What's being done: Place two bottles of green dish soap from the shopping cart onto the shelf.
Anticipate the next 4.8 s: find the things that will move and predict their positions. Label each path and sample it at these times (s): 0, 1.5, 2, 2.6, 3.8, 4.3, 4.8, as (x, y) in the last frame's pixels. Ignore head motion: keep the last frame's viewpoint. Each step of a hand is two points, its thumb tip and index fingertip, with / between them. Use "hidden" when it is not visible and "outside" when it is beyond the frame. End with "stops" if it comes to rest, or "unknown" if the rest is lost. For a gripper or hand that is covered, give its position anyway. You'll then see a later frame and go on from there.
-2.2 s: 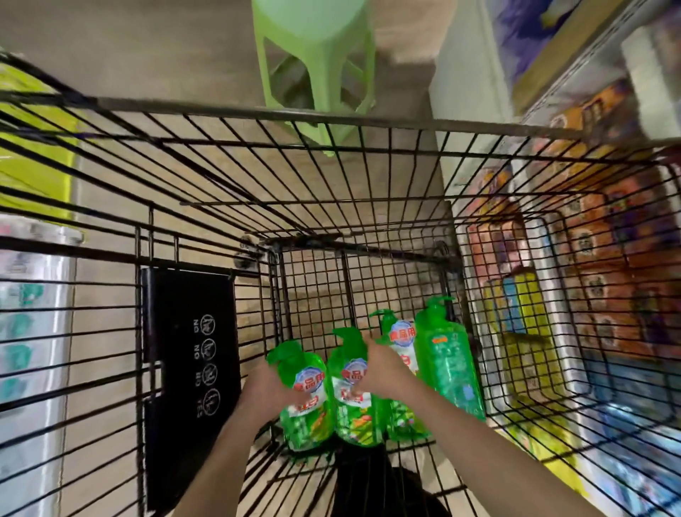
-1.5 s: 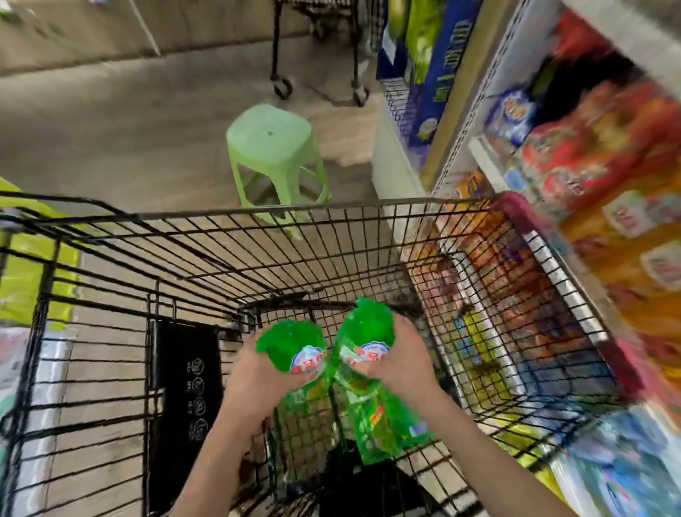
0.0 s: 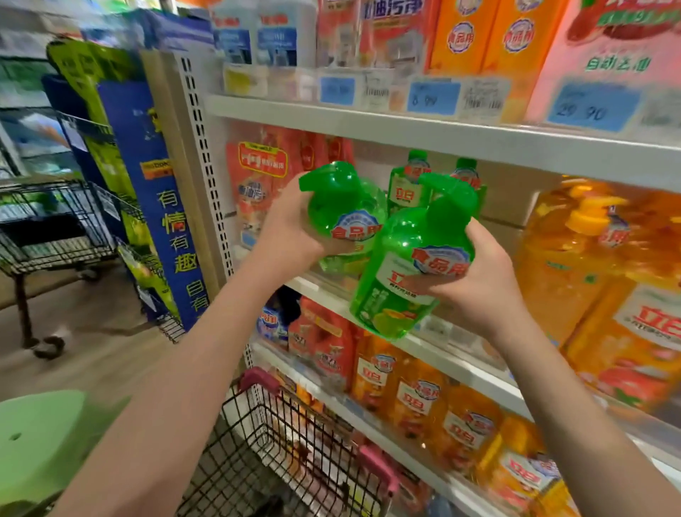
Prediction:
green dish soap pump bottle: (346, 224) (377, 217) (379, 215) (388, 205) (396, 171) stops
green dish soap pump bottle: (413, 264) (435, 243) (436, 236) (442, 222) (453, 172) stops
left hand: (342, 226)/(345, 211) (389, 239)/(376, 220) (390, 250)/(380, 221) (398, 238)/(386, 216) (299, 333)/(308, 327) outside outside
right hand: (395, 284)/(423, 217) (418, 268)/(456, 254) (423, 262)/(460, 254) (432, 249)/(464, 244) (356, 312)/(351, 315) outside outside

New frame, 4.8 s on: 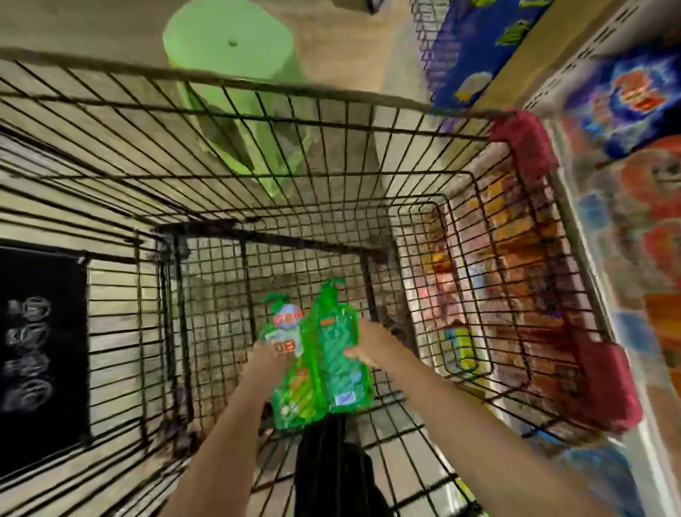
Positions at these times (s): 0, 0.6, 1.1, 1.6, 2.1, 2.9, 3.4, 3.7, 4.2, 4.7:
green dish soap pump bottle: (294, 368) (295, 364) (299, 362) (319, 334) (559, 352) hidden hidden hidden hidden hidden
green dish soap pump bottle: (339, 354) (342, 352) (353, 345) (416, 310) outside hidden hidden hidden hidden hidden
left hand: (285, 355)/(270, 340) (309, 350)/(294, 340) (316, 352)/(287, 335) (338, 332)/(302, 297) (554, 387)/(523, 222) unknown
right hand: (341, 355)/(350, 339) (327, 347)/(336, 334) (337, 344)/(350, 322) (404, 326)/(434, 283) outside unknown

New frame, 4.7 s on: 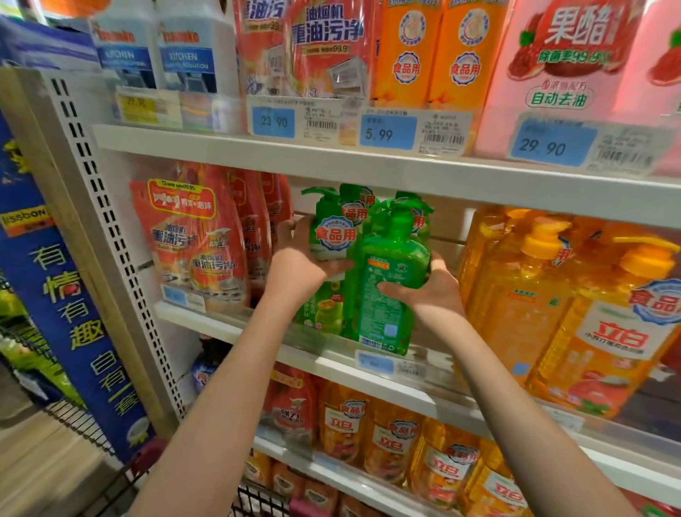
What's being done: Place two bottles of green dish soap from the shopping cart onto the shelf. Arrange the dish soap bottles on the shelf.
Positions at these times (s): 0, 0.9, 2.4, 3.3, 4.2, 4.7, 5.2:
green dish soap pump bottle: (389, 286) (402, 280) (398, 281) (391, 282) (385, 281) (384, 282) (377, 279)
left hand: (353, 261)/(319, 218) (366, 238)/(343, 210) (419, 275)/(380, 242) (361, 258)/(312, 218) (352, 263)/(314, 233) (345, 267)/(305, 223) (477, 316)/(456, 278)
right hand: (376, 282)/(408, 255) (395, 290)/(432, 240) (408, 237)/(418, 224) (367, 275)/(418, 233) (369, 278)/(401, 245) (380, 290)/(418, 234) (517, 306)/(511, 297)

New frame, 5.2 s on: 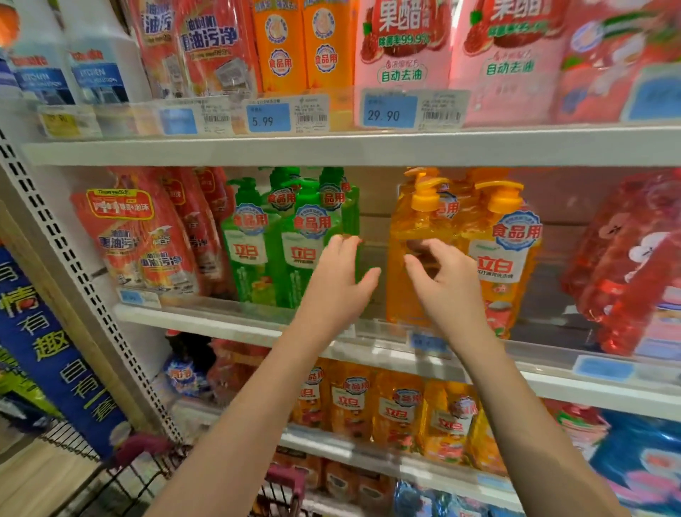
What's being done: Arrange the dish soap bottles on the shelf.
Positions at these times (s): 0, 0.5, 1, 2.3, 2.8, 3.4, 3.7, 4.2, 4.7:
orange dish soap pump bottle: (418, 256) (419, 260) (407, 259) (404, 261) (414, 261) stops
pink dish soap pump bottle: (651, 293) (651, 293) (651, 293) (651, 293) (651, 293) (651, 293) (651, 293) (651, 293) outside
left hand: (378, 266)/(362, 238) (438, 248)/(392, 220) (406, 239)/(400, 249) (423, 270)/(381, 232) (419, 280)/(400, 213) (425, 275)/(402, 212) (423, 275)/(402, 213) (502, 277)/(489, 237) outside/(653, 257)
right hand: (406, 252)/(406, 246) (500, 258)/(523, 216) (445, 275)/(444, 271) (466, 265)/(501, 211) (474, 273)/(522, 220) (469, 277)/(515, 221) (483, 279)/(538, 222) (582, 289)/(600, 260) outside

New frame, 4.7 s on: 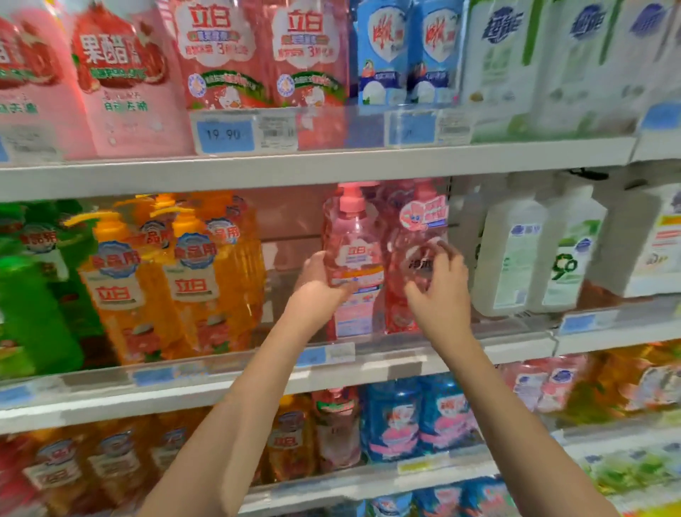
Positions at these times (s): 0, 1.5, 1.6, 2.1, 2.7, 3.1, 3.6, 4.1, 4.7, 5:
pink dish soap pump bottle: (354, 267) (332, 268) (321, 269) (326, 266) (346, 266) stops
left hand: (359, 282)/(335, 255) (350, 244)/(320, 230) (343, 241)/(307, 230) (352, 266)/(314, 241) (369, 295)/(325, 272) (371, 292)/(326, 274) (361, 293)/(327, 271) (354, 299)/(331, 280) (354, 298)/(328, 277) (447, 288)/(429, 264)
right hand: (412, 281)/(429, 246) (322, 288)/(343, 244) (321, 290)/(333, 246) (404, 277)/(417, 253) (407, 294)/(431, 265) (419, 304)/(426, 272) (431, 310)/(427, 276) (433, 312)/(425, 277) (435, 306)/(435, 277) (496, 283)/(493, 265)

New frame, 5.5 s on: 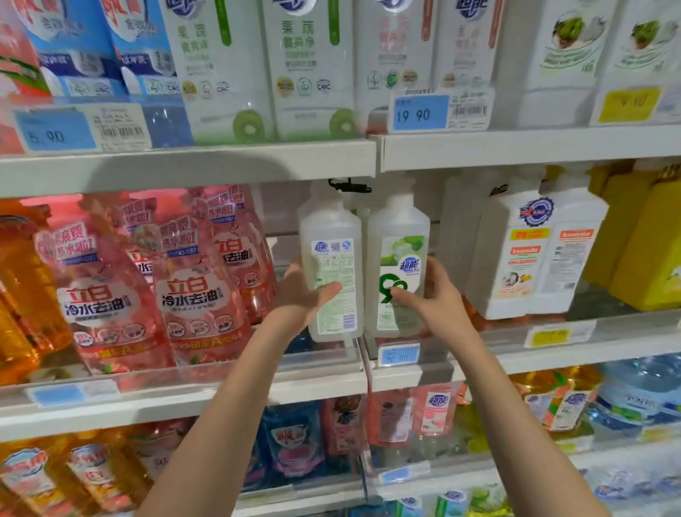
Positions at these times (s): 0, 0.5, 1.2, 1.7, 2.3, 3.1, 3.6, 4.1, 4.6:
translucent white pump bottle with green label: (332, 269) (320, 251) (324, 261) (320, 273) (321, 274) (326, 283) (322, 291) stops
translucent white pump bottle with green label: (397, 264) (394, 269) (391, 272) (394, 271) (394, 272) (396, 276) stops
white detergent bottle with orange label: (569, 243) (569, 243) (569, 243) (569, 243) (569, 243) (569, 243) (569, 243) (557, 246) (557, 251)
left hand: (341, 286)/(320, 262) (351, 289)/(303, 284) (365, 288)/(316, 274) (343, 297)/(302, 280) (333, 310)/(316, 292) (334, 312)/(323, 320) (459, 348)/(460, 317) (520, 288)/(507, 269) (529, 287)/(504, 263)
right hand: (391, 290)/(410, 261) (393, 297)/(401, 270) (392, 303)/(397, 276) (395, 307)/(394, 278) (396, 307)/(395, 276) (402, 312)/(406, 287) (507, 307)/(507, 302) (559, 275)/(564, 258) (564, 279)/(548, 254)

